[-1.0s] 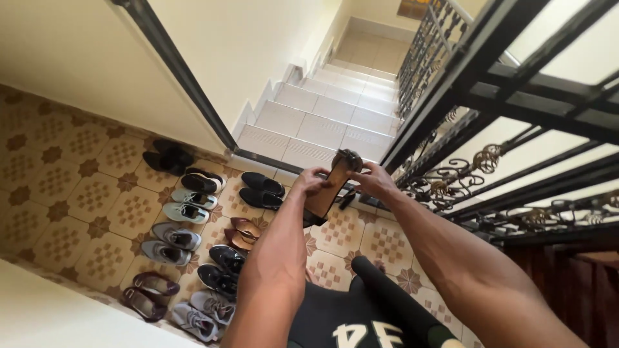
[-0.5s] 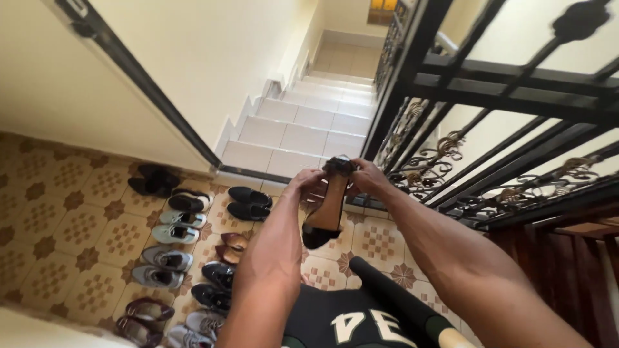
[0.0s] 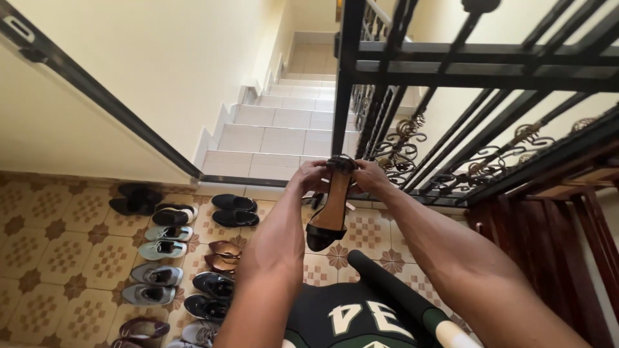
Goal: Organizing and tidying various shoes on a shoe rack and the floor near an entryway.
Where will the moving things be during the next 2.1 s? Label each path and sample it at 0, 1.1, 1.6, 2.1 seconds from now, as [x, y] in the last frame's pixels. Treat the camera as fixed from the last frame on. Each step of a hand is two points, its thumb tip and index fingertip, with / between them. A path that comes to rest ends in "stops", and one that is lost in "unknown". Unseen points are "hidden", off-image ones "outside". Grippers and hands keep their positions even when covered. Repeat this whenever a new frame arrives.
black high-heeled sandal with tan insole: [333, 205] [413, 206] [423, 206] [433, 197]
left hand: [331, 168]/[336, 166] [418, 164]/[418, 167] [429, 164]/[429, 167] [438, 159]/[442, 163]
right hand: [350, 169]/[344, 165] [424, 180]/[426, 189] [436, 180]/[436, 186] [452, 176]/[451, 178]

